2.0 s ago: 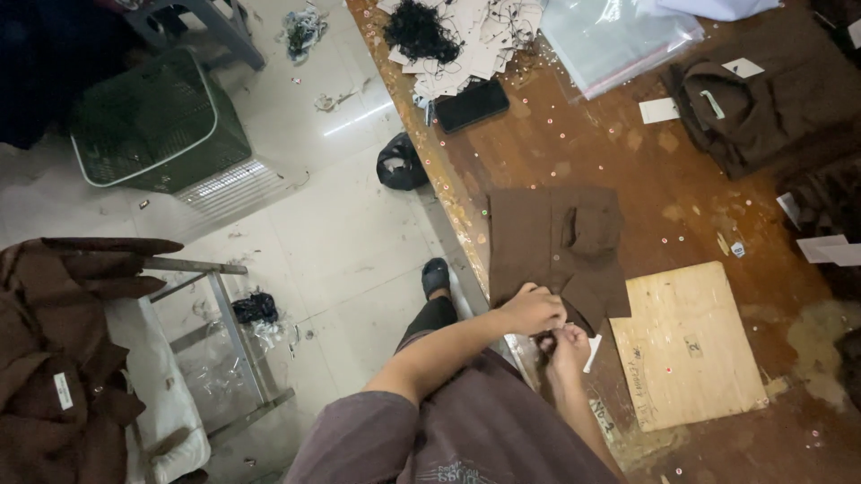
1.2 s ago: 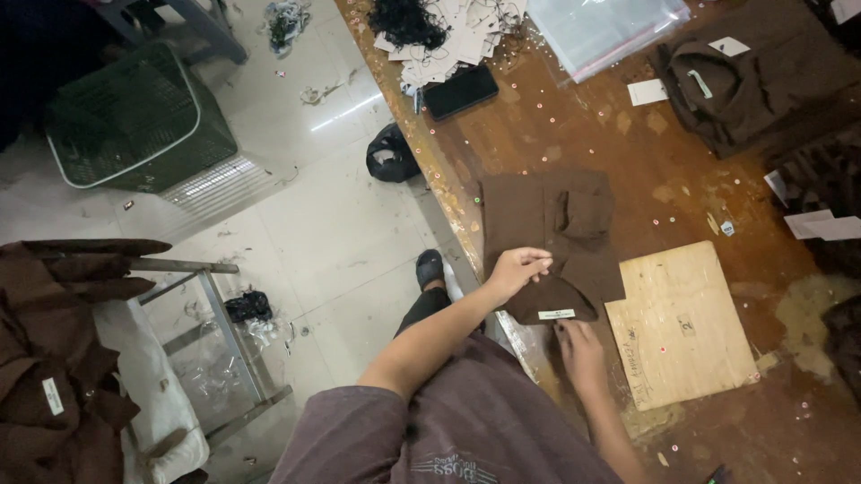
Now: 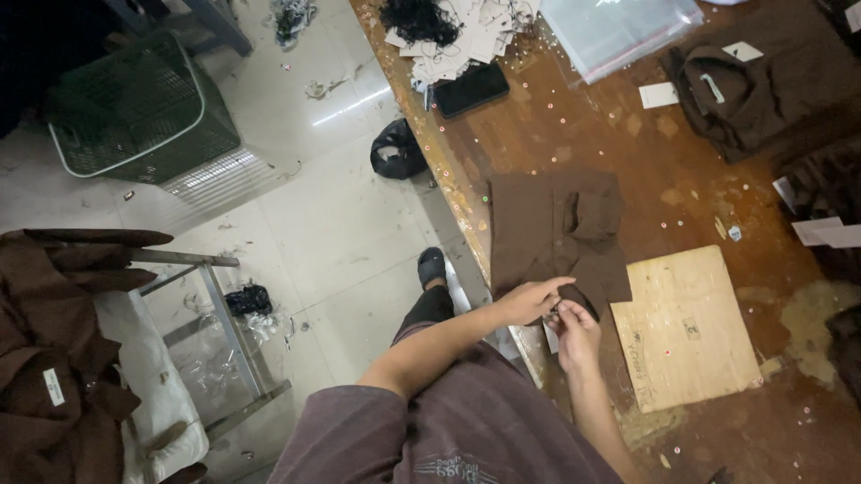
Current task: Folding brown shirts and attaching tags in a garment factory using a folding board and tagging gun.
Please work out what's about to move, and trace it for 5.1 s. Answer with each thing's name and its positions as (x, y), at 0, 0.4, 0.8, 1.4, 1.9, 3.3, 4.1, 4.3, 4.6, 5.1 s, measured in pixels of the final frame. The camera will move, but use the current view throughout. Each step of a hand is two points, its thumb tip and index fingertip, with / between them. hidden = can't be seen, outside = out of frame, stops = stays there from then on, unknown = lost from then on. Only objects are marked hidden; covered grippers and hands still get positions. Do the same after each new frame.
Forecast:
folded brown shirt: (557, 242) (557, 241) (558, 243) (552, 242) (571, 187) (585, 159) (654, 171) (695, 146) (697, 167) (783, 79)
white paper hang tag: (552, 337) (547, 336) (551, 342) (545, 327) (527, 206) hidden (657, 117) (683, 90) (686, 118) (778, 19)
left hand: (556, 301)/(574, 281) (554, 303)/(572, 281) (561, 304)/(578, 289) (536, 307)/(543, 281) (523, 236)/(524, 221) (616, 109)/(617, 114) (672, 96)/(647, 99) (690, 83)/(673, 82) (663, 104)/(684, 102) (748, 19)/outside
right hand: (562, 307)/(565, 304) (561, 307)/(563, 304) (560, 311)/(561, 305) (541, 335)/(558, 337) (556, 258)/(574, 234) (608, 118)/(607, 139) (699, 140)/(696, 143) (767, 123)/(763, 119) (800, 155)/(788, 150) outside

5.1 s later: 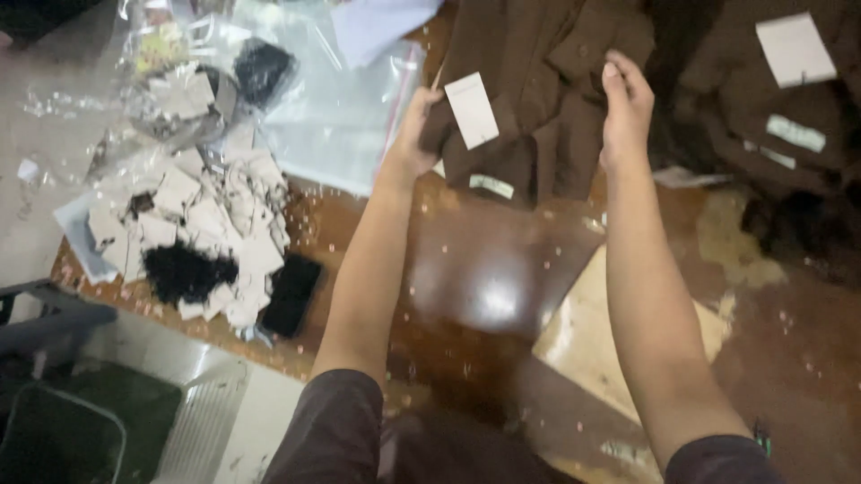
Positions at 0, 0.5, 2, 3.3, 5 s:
folded brown shirt: (531, 87) (503, 93) stops
white paper hang tag: (471, 110) (445, 79) hidden hidden hidden
loose brown shirt: hidden hidden outside (544, 394) (524, 335)
wooden folding board: (632, 336) (632, 336) (632, 336) (632, 336) (769, 361)
left hand: (446, 124)/(445, 90) (420, 303)/(424, 291) outside (348, 395)/(359, 389) (423, 330)/(427, 314)
right hand: (607, 74)/(612, 58) (477, 318)/(484, 299) outside (587, 258)/(587, 249) (759, 445)/(762, 442)

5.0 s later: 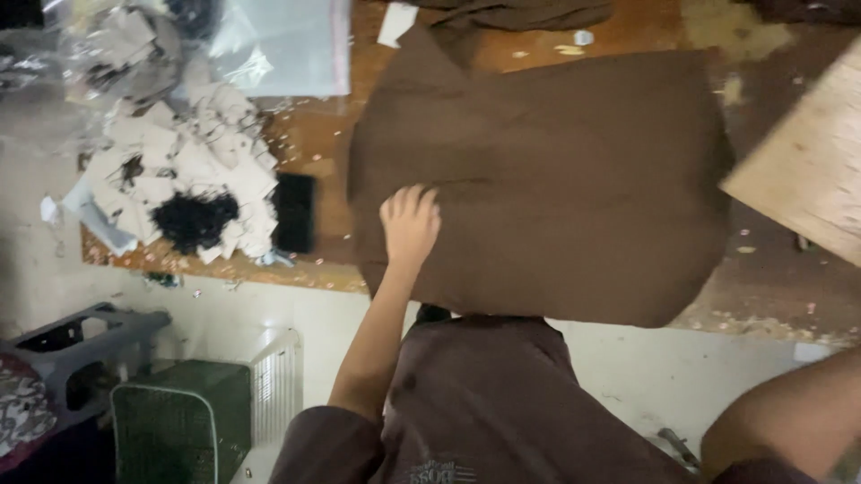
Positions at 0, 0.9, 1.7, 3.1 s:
loose brown shirt: (538, 188) (529, 205) (570, 234) (556, 155)
wooden folding board: (814, 161) (407, 178) (395, 160) (395, 160)
left hand: (437, 210)/(436, 191) (310, 238)/(301, 222) (373, 271)/(346, 241) (410, 209)/(407, 189)
right hand: (815, 243)/(818, 240) (522, 288)/(538, 273) (646, 303)/(650, 300) (664, 200)/(656, 208)

